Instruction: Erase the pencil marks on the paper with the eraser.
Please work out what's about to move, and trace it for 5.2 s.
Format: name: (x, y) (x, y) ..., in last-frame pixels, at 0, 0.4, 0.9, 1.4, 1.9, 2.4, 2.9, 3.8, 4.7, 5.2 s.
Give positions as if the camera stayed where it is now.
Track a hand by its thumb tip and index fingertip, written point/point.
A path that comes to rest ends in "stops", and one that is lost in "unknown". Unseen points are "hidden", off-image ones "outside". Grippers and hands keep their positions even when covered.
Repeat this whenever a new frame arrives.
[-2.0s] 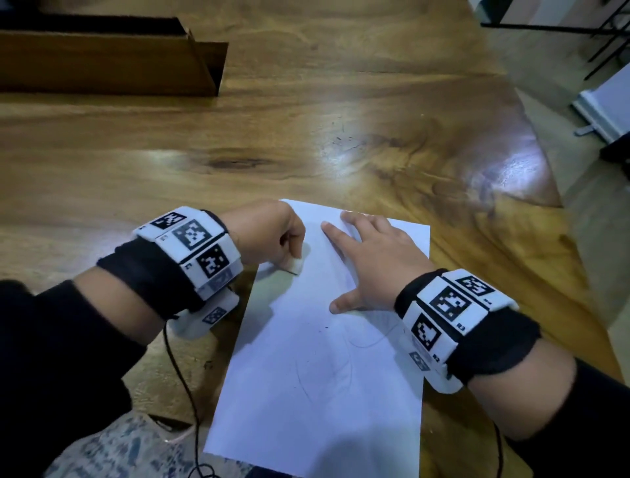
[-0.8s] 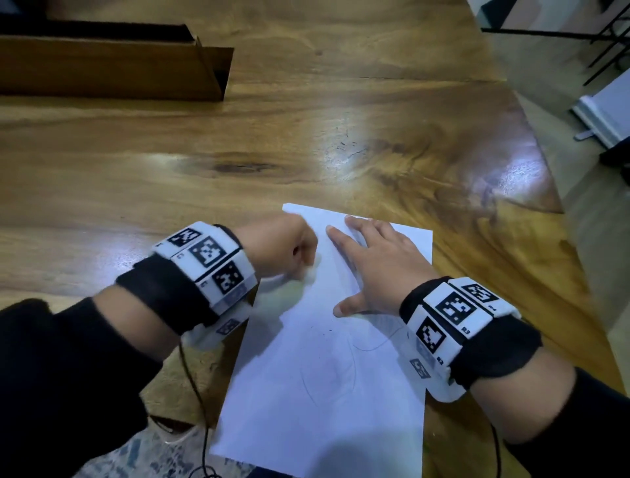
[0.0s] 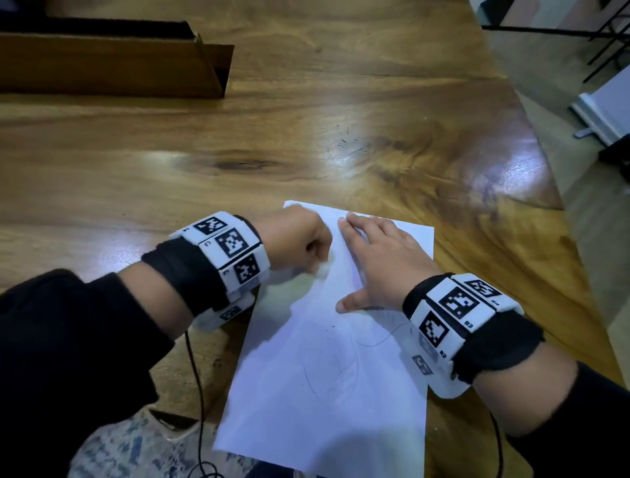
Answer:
small white eraser: (321, 269) (316, 271) (290, 305) (290, 317) (316, 281) (306, 297) (286, 333) (304, 371) (319, 357) (332, 334)
white sheet of paper: (335, 335) (335, 335) (335, 335) (344, 312) stops
left hand: (320, 263)/(323, 257) (312, 266)/(317, 263) (291, 302)/(297, 296) (286, 316)/(303, 286) (324, 277)/(324, 262) (309, 294)/(306, 295) (290, 338)/(285, 338) (304, 376)/(301, 381) (321, 351)/(327, 353) (329, 331)/(334, 336)
right hand: (332, 306)/(339, 211) (332, 305)/(339, 212) (331, 304)/(339, 213) (336, 281)/(340, 202) (343, 320)/(331, 220) stops

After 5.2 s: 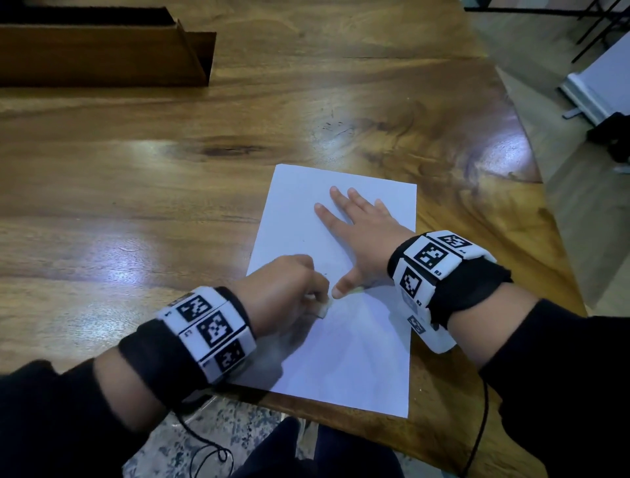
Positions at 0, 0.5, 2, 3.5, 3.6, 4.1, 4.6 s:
small white eraser: (321, 307) (320, 321) (309, 316) (337, 340) (344, 314) (347, 282) (334, 311)
left hand: (318, 305)/(322, 309) (309, 314)/(309, 313) (315, 310)/(312, 307) (331, 341)/(330, 328) (342, 304)/(344, 307) (352, 272)/(351, 271) (337, 312)/(328, 319)
right hand: (330, 295)/(318, 201) (331, 294)/(318, 201) (352, 326)/(357, 219) stops

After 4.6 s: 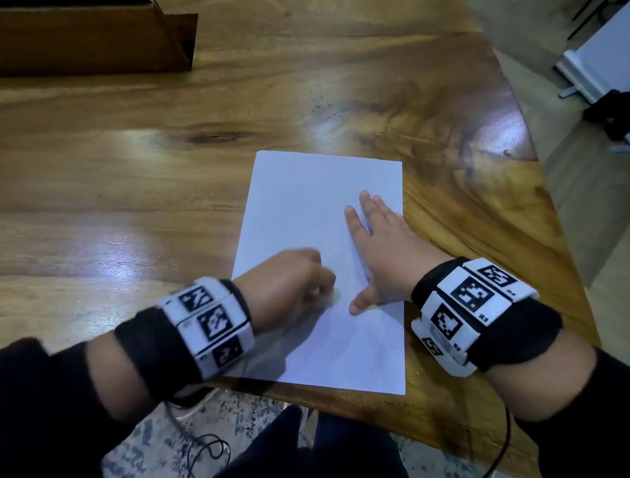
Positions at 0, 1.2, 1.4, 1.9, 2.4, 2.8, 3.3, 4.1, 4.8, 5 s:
small white eraser: (328, 297) (335, 287) (312, 333) (314, 334) (350, 213) (343, 260) (349, 219) (364, 227) (368, 240) (374, 264)
left hand: (330, 298)/(322, 306) (321, 288)/(324, 301) (306, 323)/(305, 334) (316, 328)/(322, 328) (351, 205)/(354, 198) (346, 254)/(347, 246) (350, 212)/(352, 209) (364, 219)/(367, 216) (371, 233)/(368, 232) (373, 256)/(369, 256)
right hand: (345, 312)/(351, 204) (345, 312)/(349, 203) (346, 312)/(348, 203) (348, 309)/(349, 201) (360, 290)/(370, 189) (361, 289)/(371, 189) (361, 290)/(372, 193) (359, 292)/(372, 191) stops

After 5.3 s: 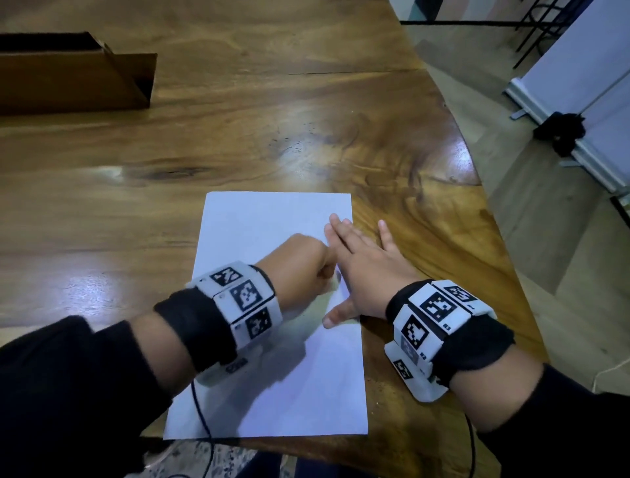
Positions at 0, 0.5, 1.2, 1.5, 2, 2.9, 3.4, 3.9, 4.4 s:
small white eraser: (333, 282) (313, 310) (311, 270) (317, 322) (304, 257) (283, 249) (289, 267) (293, 228) (279, 253)
left hand: (330, 275)/(325, 279) (313, 303)/(312, 306) (311, 267)/(314, 263) (313, 317)/(317, 320) (305, 253)/(305, 247) (283, 246)/(284, 236) (287, 261)/(292, 257) (295, 220)/(294, 219) (278, 245)/(278, 245)
right hand: (319, 322)/(327, 218) (318, 323)/(327, 218) (317, 323)/(324, 217) (319, 326)/(326, 218) (319, 328)/(325, 218) (304, 308)/(307, 220) (298, 295)/(303, 214) stops

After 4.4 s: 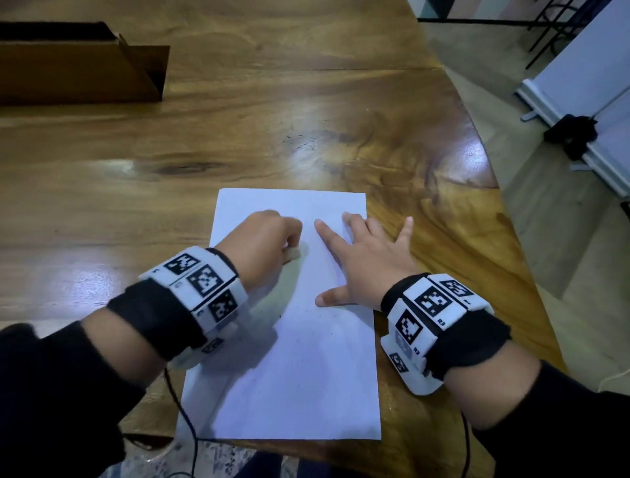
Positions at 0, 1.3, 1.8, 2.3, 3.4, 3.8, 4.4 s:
small white eraser: (292, 253) (327, 283) (340, 285) (324, 315) (334, 296) (326, 328) (332, 329)
left hand: (291, 245)/(291, 246) (323, 279)/(325, 280) (337, 280)/(338, 281) (328, 308)/(332, 301) (335, 290)/(335, 284) (325, 320)/(329, 319) (334, 322)/(330, 324)
right hand: (310, 296)/(318, 215) (346, 341)/(339, 224) (345, 342)/(341, 222) (346, 341)/(354, 232) (346, 346)/(354, 234) stops

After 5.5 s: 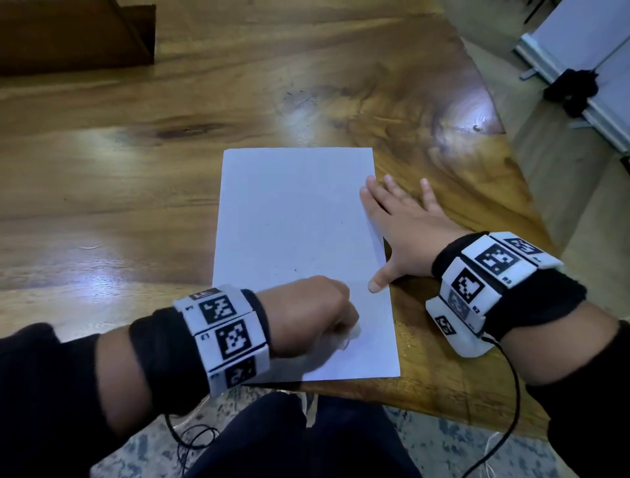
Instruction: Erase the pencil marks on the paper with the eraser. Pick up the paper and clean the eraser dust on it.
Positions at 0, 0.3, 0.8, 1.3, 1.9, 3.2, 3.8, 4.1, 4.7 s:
small white eraser: (348, 335) (349, 302) (330, 311) (280, 142) (276, 145) (276, 145) (276, 145) (276, 145) hidden
white sheet of paper: (300, 259) (300, 259) (300, 259) (300, 259) (298, 276) (306, 243) (128, 410) outside outside
left hand: (339, 334)/(333, 339) (346, 295)/(342, 299) (324, 299)/(328, 306) (274, 133)/(285, 132) (252, 305)/(251, 250) (222, 294)/(229, 243) (65, 464)/(61, 439) outside outside
right hand: (364, 292)/(364, 187) (363, 292)/(364, 186) (363, 293)/(360, 187) (352, 287)/(355, 196) (349, 217)/(352, 148) (382, 180)/(372, 160) (265, 254)/(252, 238) (160, 339)/(148, 325) (60, 424)/(61, 413)

